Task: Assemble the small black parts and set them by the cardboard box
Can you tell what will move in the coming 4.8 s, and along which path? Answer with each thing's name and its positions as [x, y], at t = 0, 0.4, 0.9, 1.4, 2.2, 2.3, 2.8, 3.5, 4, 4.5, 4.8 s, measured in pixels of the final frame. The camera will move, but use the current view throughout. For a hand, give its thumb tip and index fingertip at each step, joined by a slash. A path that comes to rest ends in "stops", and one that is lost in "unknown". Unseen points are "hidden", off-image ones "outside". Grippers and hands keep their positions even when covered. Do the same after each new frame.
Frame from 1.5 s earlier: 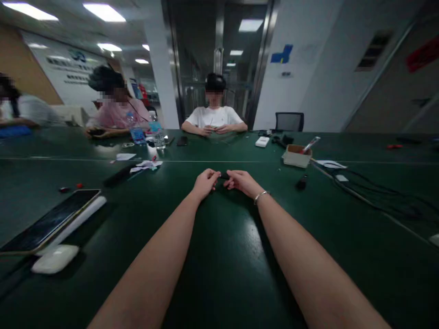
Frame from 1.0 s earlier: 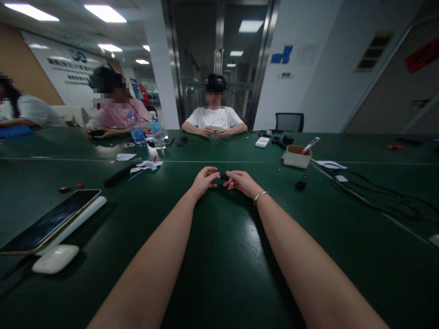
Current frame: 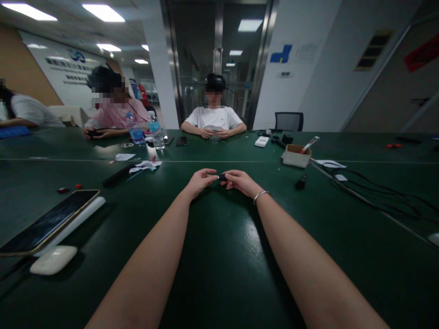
left hand: [219, 177]/[217, 172] [216, 172]/[218, 176] [218, 176]/[215, 175] [216, 168]/[214, 175] [218, 171]/[215, 179] [217, 170]/[215, 180] [216, 169]/[214, 182] [219, 174]/[216, 174] [218, 172]/[216, 178] [217, 171]/[215, 179] [219, 170]/[215, 183]
right hand: [225, 176]/[222, 175] [223, 178]/[221, 175] [225, 175]/[223, 174] [225, 174]/[223, 174] [225, 175]/[223, 175] [225, 175]/[222, 174] [225, 180]/[223, 173] [225, 176]/[224, 173] [224, 178]/[223, 175] [223, 180]/[222, 174] [222, 185]/[221, 177]

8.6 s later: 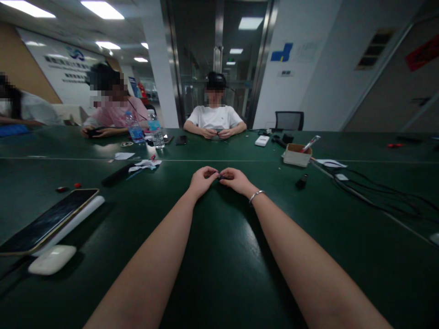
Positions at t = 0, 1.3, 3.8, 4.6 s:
small black part with metal end: [222, 176] [222, 178] [131, 189] [127, 192]
small black part with metal end: [301, 182] [301, 182] [236, 177] [233, 177]
left hand: [218, 174]/[218, 172] [215, 171]/[213, 179] [133, 181]/[126, 184] [130, 183]/[120, 181]
right hand: [220, 182]/[220, 177] [219, 182]/[217, 177] [233, 183]/[232, 181] [230, 183]/[229, 180]

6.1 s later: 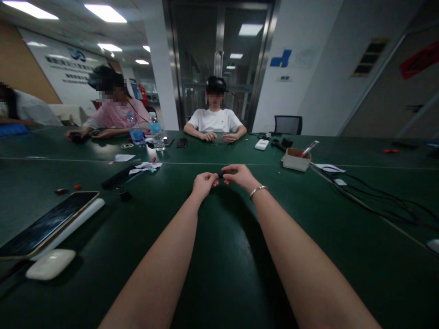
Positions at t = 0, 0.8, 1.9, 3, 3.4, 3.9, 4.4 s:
left hand: [218, 174]/[218, 177] [222, 182]/[220, 177] [217, 175]/[218, 174] [220, 181]/[220, 175] [219, 175]/[219, 176] [220, 185]/[221, 176] [220, 186]/[220, 176]
right hand: [222, 177]/[221, 171] [227, 174]/[226, 176] stops

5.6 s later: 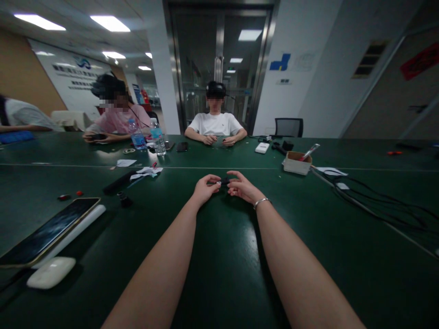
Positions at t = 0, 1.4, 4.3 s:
left hand: [223, 186]/[220, 180] [222, 181]/[219, 181] [240, 187]/[247, 183]

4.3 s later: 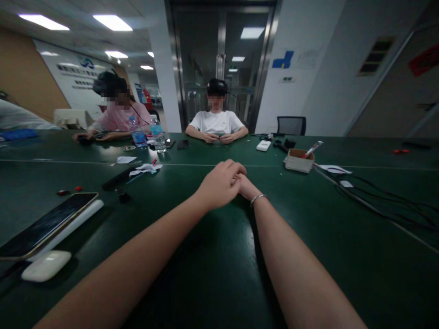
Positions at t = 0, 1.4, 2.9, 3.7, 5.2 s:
left hand: [239, 181]/[245, 177] [219, 178]/[216, 176] [214, 173]/[215, 173] [215, 171]/[214, 172] [218, 176]/[217, 172]

